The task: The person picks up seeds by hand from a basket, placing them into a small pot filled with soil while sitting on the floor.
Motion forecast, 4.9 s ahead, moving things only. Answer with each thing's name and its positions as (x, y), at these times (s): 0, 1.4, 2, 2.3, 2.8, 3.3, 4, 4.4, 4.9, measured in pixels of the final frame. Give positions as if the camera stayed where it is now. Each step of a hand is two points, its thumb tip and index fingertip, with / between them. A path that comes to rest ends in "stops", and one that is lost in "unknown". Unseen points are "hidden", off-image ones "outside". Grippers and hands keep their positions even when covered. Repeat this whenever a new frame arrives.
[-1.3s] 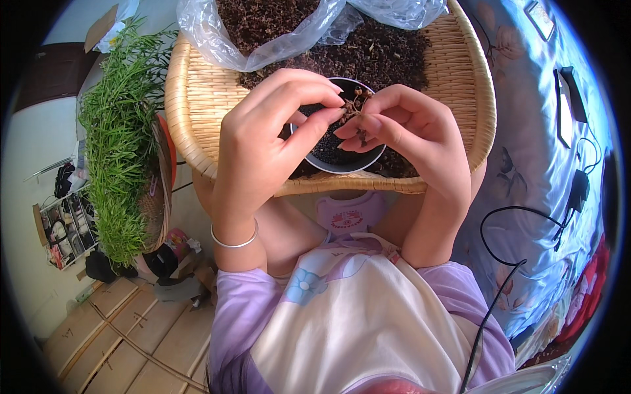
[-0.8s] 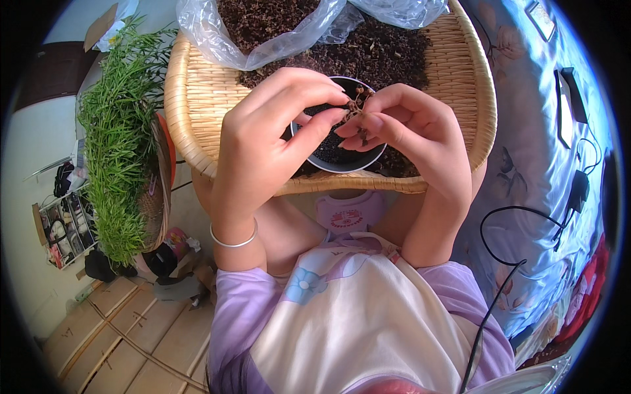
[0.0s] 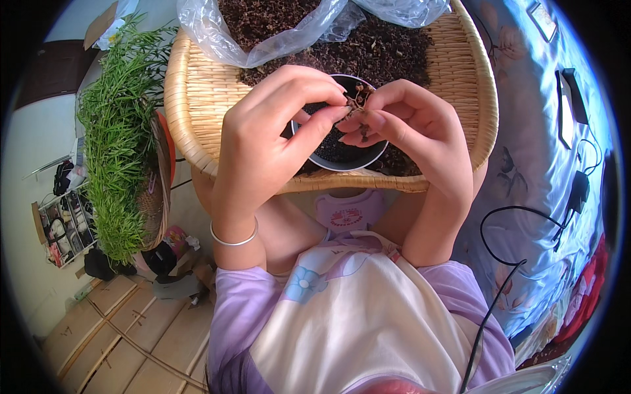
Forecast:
dried brown seed cluster: (356, 102) (359, 95) (348, 102) (347, 101) (341, 94) (345, 109) (341, 91) (342, 90) (347, 88)
left hand: (333, 108)/(336, 98) (330, 86)/(335, 76) (332, 96)/(339, 85) (326, 92)/(330, 78) (335, 107)/(339, 81) (328, 105)/(347, 82) (332, 112)/(327, 49) (335, 111)/(333, 52) (337, 109)/(336, 56)
right hand: (373, 116)/(367, 115) (375, 108)/(367, 107) (361, 118)/(358, 115) (363, 115)/(359, 112) (362, 107)/(362, 92) (369, 107)/(371, 87) (371, 103)/(375, 84) (360, 106)/(368, 86) (361, 103)/(369, 89)

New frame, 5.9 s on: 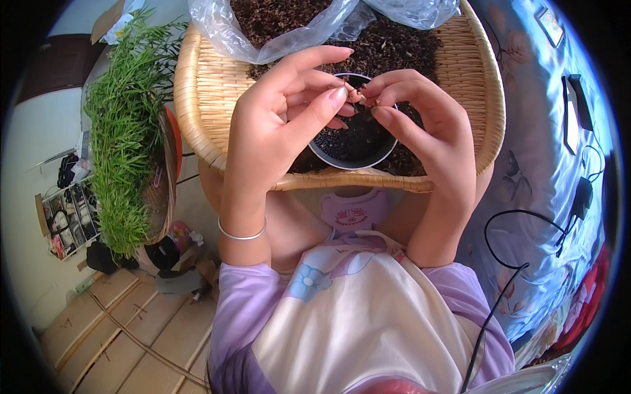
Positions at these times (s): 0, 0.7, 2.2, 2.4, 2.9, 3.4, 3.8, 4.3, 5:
dried brown seed cluster: (356, 96) (359, 102) (233, 5) hidden hidden hidden hidden hidden hidden
left hand: (340, 94)/(341, 55) (356, 119)/(365, 67) outside (333, 55)/(348, 31) (352, 123)/(373, 101) (350, 117)/(368, 98) (341, 119)/(359, 101) (341, 116)/(356, 100) (276, 16)/(276, 11)
right hand: (378, 115)/(378, 105) (378, 118)/(377, 111) (386, 104)/(382, 99) (391, 109)/(383, 105) (381, 116)/(371, 114) (378, 116)/(366, 111) (372, 117)/(361, 113) (371, 115)/(360, 113) (409, 99)/(385, 88)

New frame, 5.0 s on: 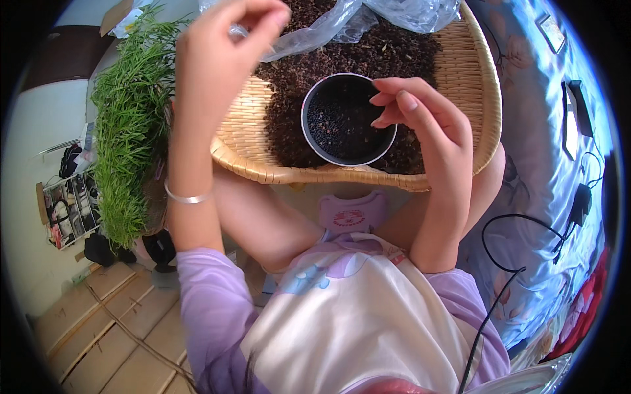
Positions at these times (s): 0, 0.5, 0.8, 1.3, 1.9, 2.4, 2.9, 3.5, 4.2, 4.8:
left hand: (277, 16)/(278, 12) (332, 74)/(325, 64) (330, 119)/(327, 112) (335, 108)/(332, 104) (292, 17)/(290, 25) (346, 115)/(339, 104) (350, 108)/(347, 106) (347, 127)/(346, 156) outside/(277, 0) (294, 22)/(304, 7)
right hand: (402, 96)/(380, 86) (443, 90)/(430, 72) (437, 95)/(418, 79) (449, 93)/(428, 76) (435, 85)/(414, 72) (440, 86)/(422, 72) (438, 87)/(419, 73) (421, 89)/(402, 77) (434, 70)/(432, 65) (363, 67)/(362, 63)

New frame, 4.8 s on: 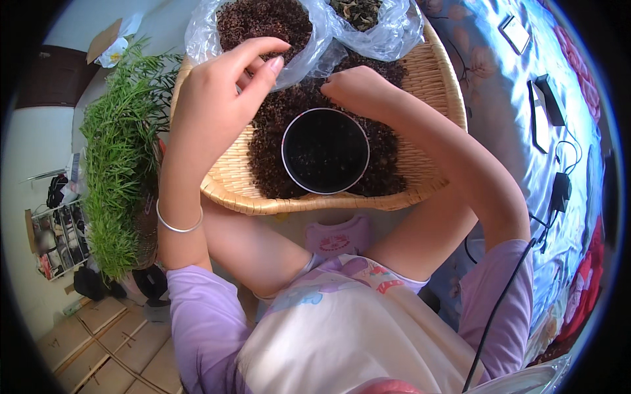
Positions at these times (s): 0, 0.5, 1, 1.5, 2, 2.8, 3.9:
small dried seed sprig: hidden (362, 64) (341, 107) (337, 112) (336, 112) hidden hidden
left hand: (276, 65)/(284, 49) (329, 100)/(334, 87) (331, 118)/(337, 117) (325, 123)/(332, 122) (321, 120)/(336, 128) (257, 26)/(258, 38) (317, 108)/(317, 97)
right hand: (338, 98)/(338, 94) (367, 51)/(365, 63) (353, 89)/(345, 105) (351, 99)/(346, 114) (353, 96)/(345, 122) (370, 93)/(367, 90) (372, 86)/(377, 85)

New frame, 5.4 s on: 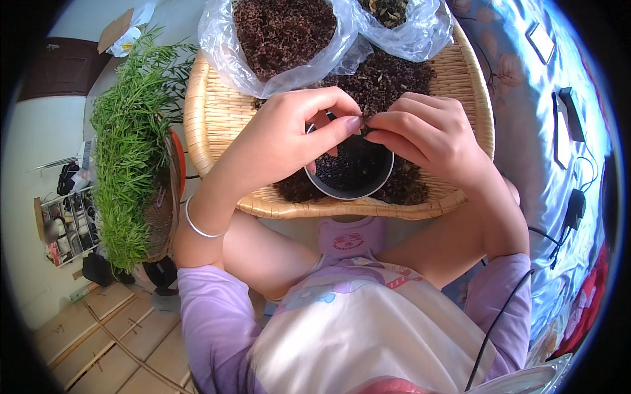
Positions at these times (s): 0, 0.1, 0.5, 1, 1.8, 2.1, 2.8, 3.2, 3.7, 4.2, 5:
dried brown seed cluster: (364, 125) (364, 121) (369, 128) (335, 93) hidden hidden hidden hidden hidden hidden hidden
small dried seed sprig: hidden hidden hidden hidden hidden hidden hidden hidden hidden (395, 85) (374, 112)
left hand: (354, 127)/(355, 119) (353, 124)/(354, 117) (352, 124)/(361, 121) (322, 94)/(331, 92) (287, 19)/(275, 39) (316, 64)/(307, 70) (361, 126)/(361, 118) (278, 28)/(282, 28) (289, 47)/(286, 32) (361, 114)/(363, 91) (361, 129)/(362, 116)
right hand: (375, 138)/(384, 124) (377, 138)/(386, 123) (405, 103)/(391, 101) (403, 96)/(399, 92) (387, 97)/(385, 91) (402, 78)/(402, 73) (383, 107)/(377, 109) (397, 88)/(388, 84) (401, 94)/(403, 88) (401, 79)/(402, 87) (384, 107)/(383, 117)

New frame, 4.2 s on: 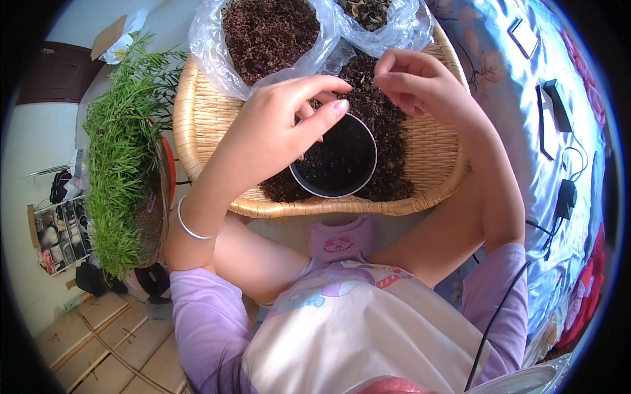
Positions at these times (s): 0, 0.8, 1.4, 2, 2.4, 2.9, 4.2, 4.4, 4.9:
small dried seed sprig: (375, 83) (354, 109) (352, 108) (355, 116) (352, 111) (353, 109) (352, 111) stops
left hand: (341, 111)/(343, 90) (342, 125)/(343, 113) (344, 117)/(349, 119) (340, 121)/(348, 120) (341, 116)/(338, 112) (341, 117)/(338, 112) (338, 117)/(339, 112) (338, 119)/(338, 114) (341, 108)/(339, 107)
right hand: (380, 77)/(382, 85) (363, 103)/(363, 113) (370, 107)/(361, 116) (366, 114)/(361, 123) (364, 113)/(361, 124) (366, 110)/(368, 120) (368, 110)/(365, 119) (369, 108)/(367, 119) (360, 112)/(357, 119)

